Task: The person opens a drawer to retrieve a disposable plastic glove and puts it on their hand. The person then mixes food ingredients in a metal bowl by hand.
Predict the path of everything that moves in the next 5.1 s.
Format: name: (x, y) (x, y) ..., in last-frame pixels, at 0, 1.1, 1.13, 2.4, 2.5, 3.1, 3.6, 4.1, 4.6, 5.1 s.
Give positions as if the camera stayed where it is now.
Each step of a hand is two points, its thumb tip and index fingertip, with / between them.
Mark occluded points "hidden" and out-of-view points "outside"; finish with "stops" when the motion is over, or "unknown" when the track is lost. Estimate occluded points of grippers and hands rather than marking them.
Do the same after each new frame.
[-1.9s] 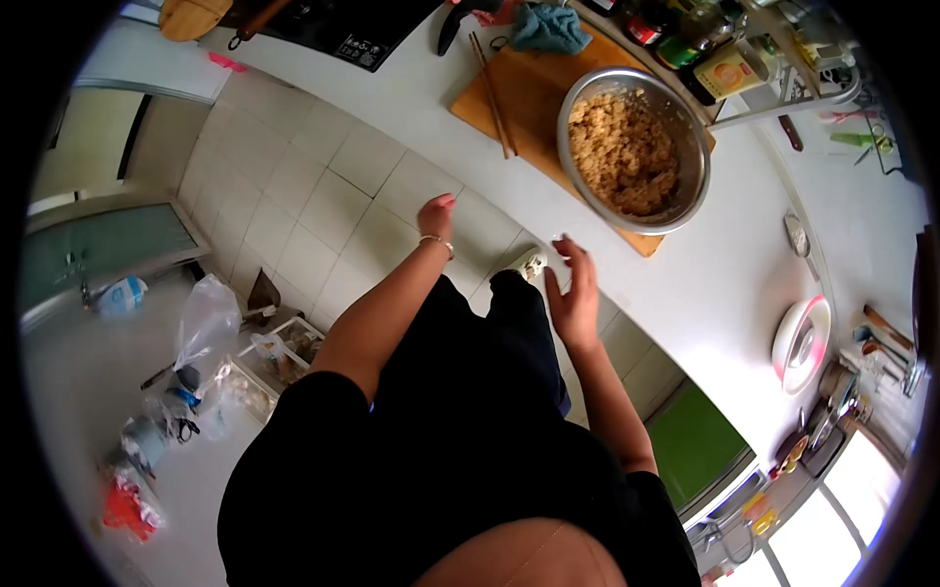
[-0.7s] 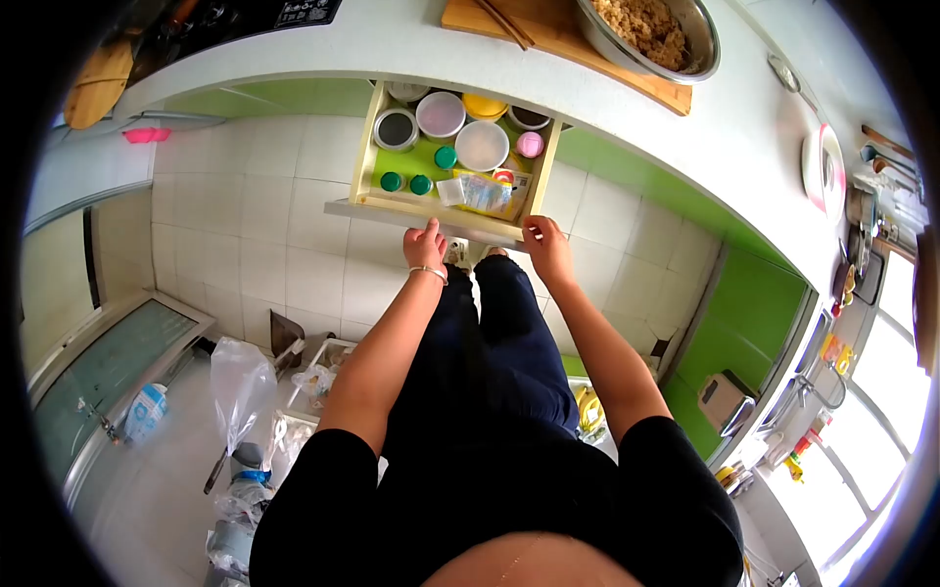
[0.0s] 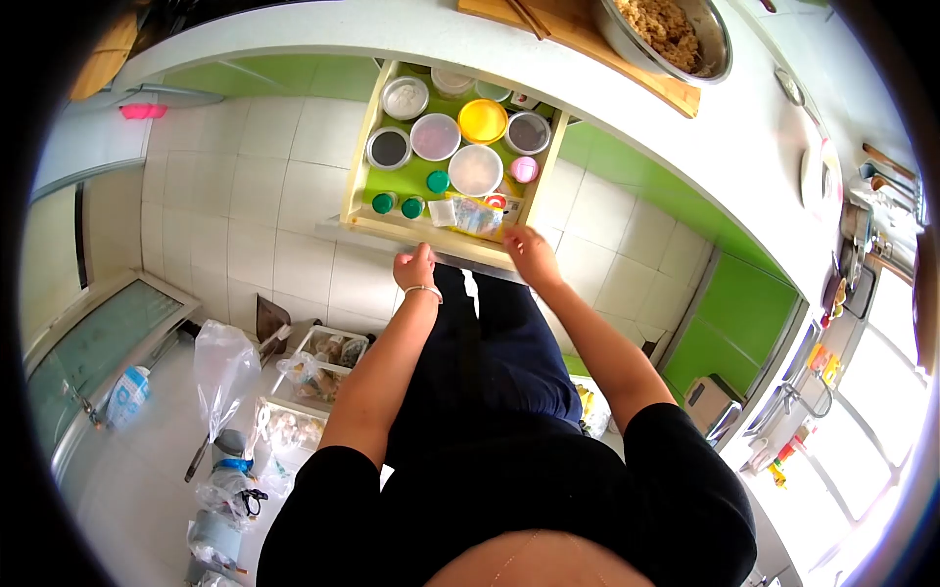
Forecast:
green and white glove box: (524, 100) (524, 100) (524, 100) (524, 100) (524, 100) (520, 104) (530, 113) (471, 252) (494, 230) (517, 244)
clear printed plastic packet: (476, 216) (463, 210) (465, 212) (485, 217) (474, 219) (431, 220) (424, 240) hidden hidden hidden
left hand: (424, 242)/(415, 256) (423, 244)/(415, 258) (422, 245)/(415, 258) (488, 263)/(484, 229) (488, 261)/(483, 229) (488, 257)/(478, 225) (485, 258)/(479, 220) (429, 215)/(495, 207) (445, 196)/(525, 179) (450, 196)/(538, 180)
right hand: (509, 240)/(507, 236) (495, 231)/(491, 223) (495, 235)/(492, 228) (515, 132)/(521, 106) (516, 145)/(519, 122) (513, 115)/(525, 95) (531, 161)/(549, 126) (520, 316)/(520, 276) (566, 288)/(565, 268) (599, 363)/(608, 383)

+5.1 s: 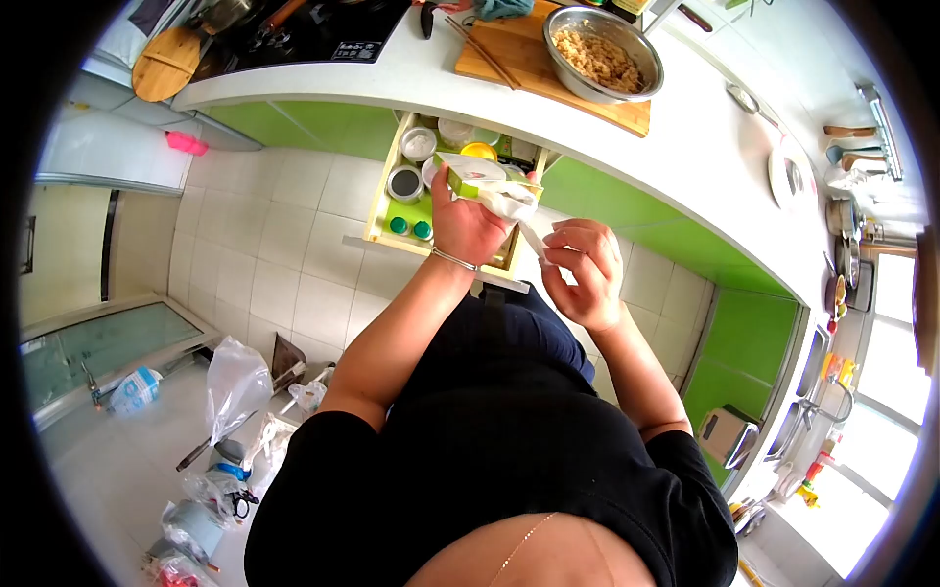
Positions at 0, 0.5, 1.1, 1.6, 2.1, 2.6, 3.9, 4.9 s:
green and white glove box: (482, 181) (508, 169) (521, 192) (546, 206) (572, 228) (554, 196) (527, 193) (516, 185)
translucent disposable plastic glove: (526, 229) (541, 240) (552, 222) (586, 181) (619, 195) (597, 213) (605, 220) (544, 275)
left hand: (441, 162)/(496, 151) (461, 153)/(521, 148) (480, 162)/(527, 172) (554, 214)/(539, 149) (548, 241)/(581, 204) (539, 215)/(563, 205) (509, 194)/(501, 172) (507, 236)/(532, 220)
right hand: (549, 256)/(551, 253) (557, 231)/(553, 209) (566, 219)/(583, 172) (570, 215)/(597, 169) (623, 199)/(620, 195) (624, 191)/(618, 190) (600, 201)/(596, 176) (551, 230)/(544, 221)

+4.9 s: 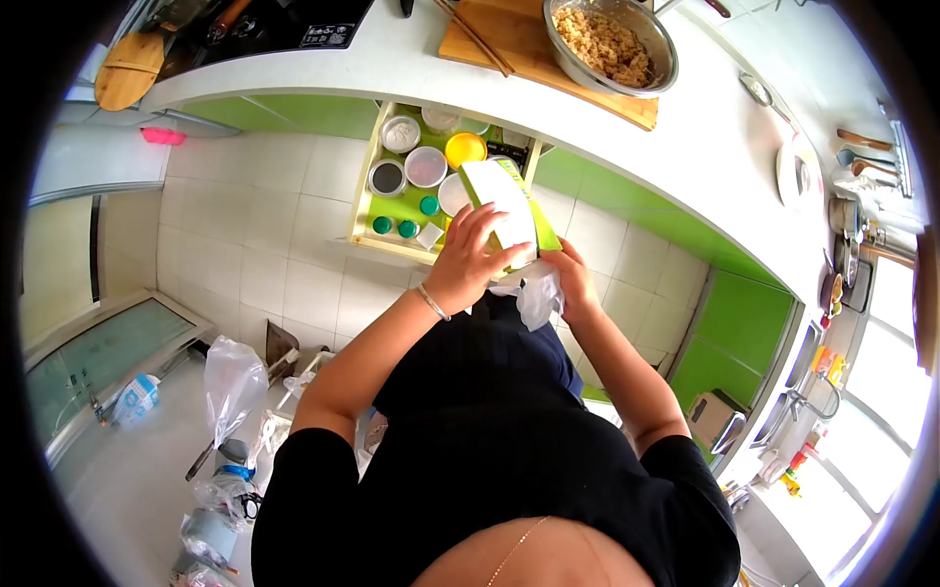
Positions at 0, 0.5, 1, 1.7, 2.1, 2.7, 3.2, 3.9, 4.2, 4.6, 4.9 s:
green-lined kitchen drawer: (439, 191) (439, 191) (438, 180) (446, 170) (509, 114) hidden hidden hidden hidden hidden hidden
green and white glove box: (507, 210) (509, 153) (510, 143) hidden hidden hidden hidden hidden hidden hidden hidden
translucent disposable plastic glove: (536, 295) (500, 194) (496, 194) (529, 195) (599, 135) (636, 53) outside (697, 11) (710, 15) (694, 21) (720, 10)
left hand: (497, 261)/(524, 249) (414, 282)/(390, 258) (435, 271)/(433, 269) (441, 237)/(434, 234) (614, 155)/(594, 123) (618, 32)/(616, 28) outside outside (710, 19)/(700, 18) outside (706, 14)/(711, 7)
right hand: (544, 248)/(537, 234) (515, 170)/(527, 165) (515, 164)/(512, 158) (551, 175)/(537, 152) (627, 160)/(652, 114) (686, 72)/(645, 41) (692, 15)/(664, 5) (707, 10)/(703, 11) (694, 29)/(709, 30) (712, 33)/(717, 32) (720, 46)/(715, 23)

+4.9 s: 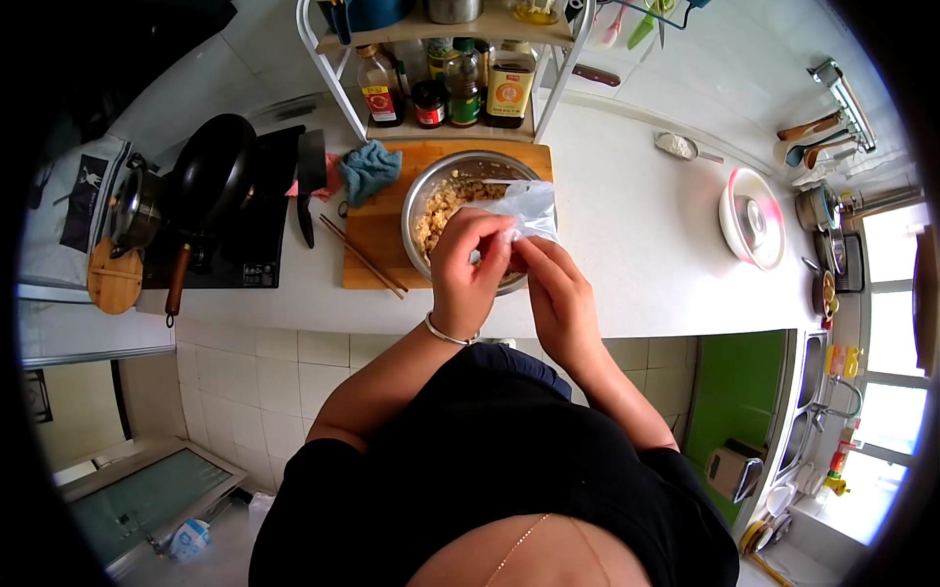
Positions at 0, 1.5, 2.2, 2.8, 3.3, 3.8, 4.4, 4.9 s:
translucent disposable plastic glove: (526, 210) (512, 199) (535, 211) (522, 186) (526, 195) (529, 195) (523, 175) (522, 167)
left hand: (507, 232)/(509, 221) (510, 235)/(509, 226) (503, 274)/(498, 269) (506, 237)/(512, 226) (538, 262)/(553, 260) (514, 277)/(501, 283) (513, 261)/(491, 268) (491, 221)/(486, 216)
right hand: (531, 272)/(518, 245) (524, 241)/(497, 215) (574, 201)/(543, 169) (568, 173)/(521, 149) (579, 179)/(530, 151) (559, 173)/(545, 145) (475, 171)/(499, 108) (498, 203)/(481, 141)

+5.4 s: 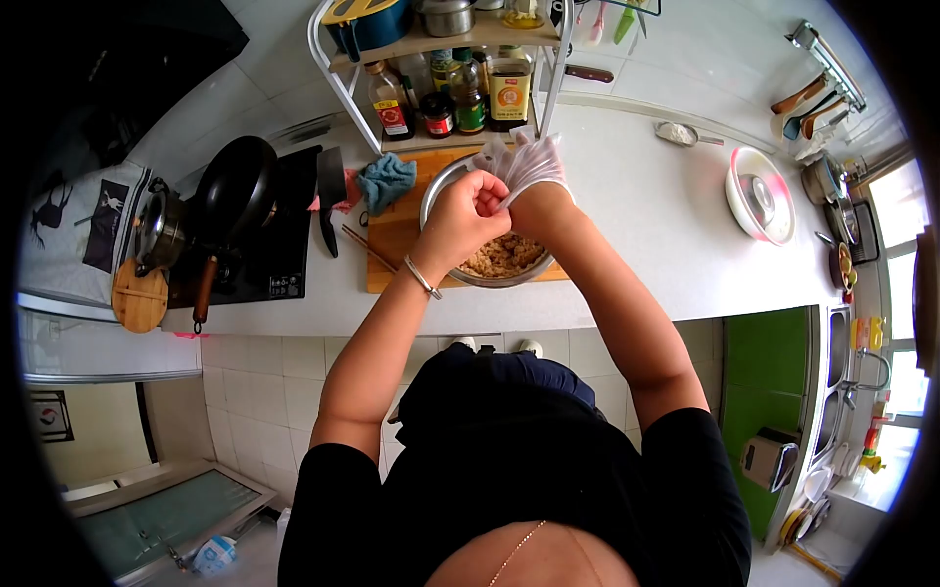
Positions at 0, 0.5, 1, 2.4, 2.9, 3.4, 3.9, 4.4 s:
translucent disposable plastic glove: (524, 161) (532, 154) (524, 141) (527, 164) (519, 158) (504, 145) (515, 166) (535, 180)
left hand: (508, 207)/(504, 196) (506, 179)/(505, 170) (527, 223)/(520, 211) (509, 194)/(502, 192) (495, 187)/(496, 170) (508, 194)/(525, 186) (526, 231)/(518, 234) (538, 234)/(526, 238)
right hand: (495, 204)/(482, 159) (489, 189)/(481, 152) (532, 88)/(504, 90) (492, 184)/(491, 145) (479, 201)/(475, 171) (463, 142)/(456, 114) (455, 167)/(476, 107) (558, 123)/(527, 106)

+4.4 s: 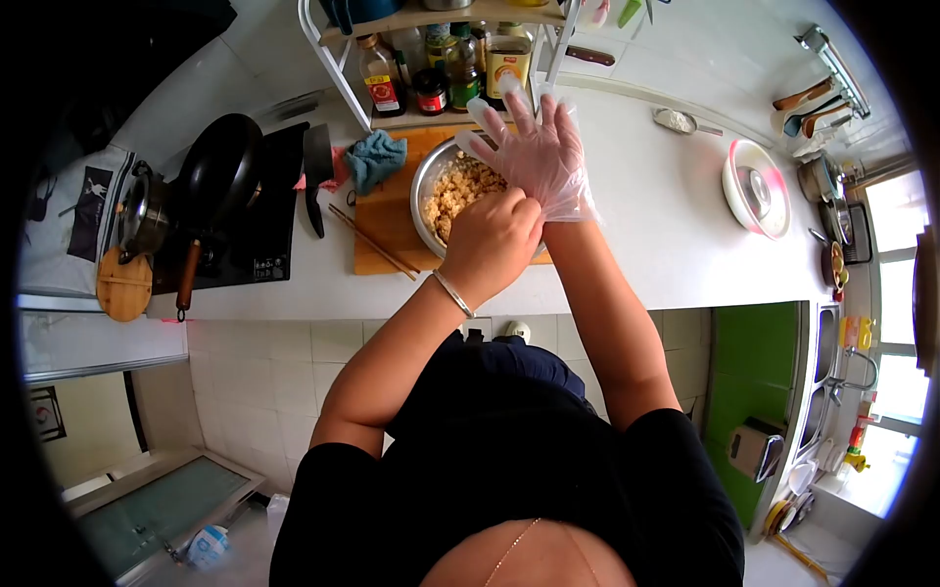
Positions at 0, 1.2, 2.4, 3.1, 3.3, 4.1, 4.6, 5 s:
translucent disposable plastic glove: (539, 161) (466, 200) (502, 187) (526, 192) (520, 184) (513, 186) (507, 186) (493, 181)
left hand: (540, 219)/(528, 222) (422, 186)/(419, 177) (516, 239)/(502, 238) (534, 212)/(529, 194) (530, 213)/(530, 199) (562, 249)/(556, 241) (521, 239)/(504, 247) (528, 201)/(526, 202)
right hand: (566, 103)/(532, 84) (440, 192)/(436, 192) (475, 166)/(479, 161) (488, 206)/(487, 173) (490, 207)/(488, 176) (476, 181)/(479, 160) (460, 167)/(461, 155) (457, 169)/(461, 143)

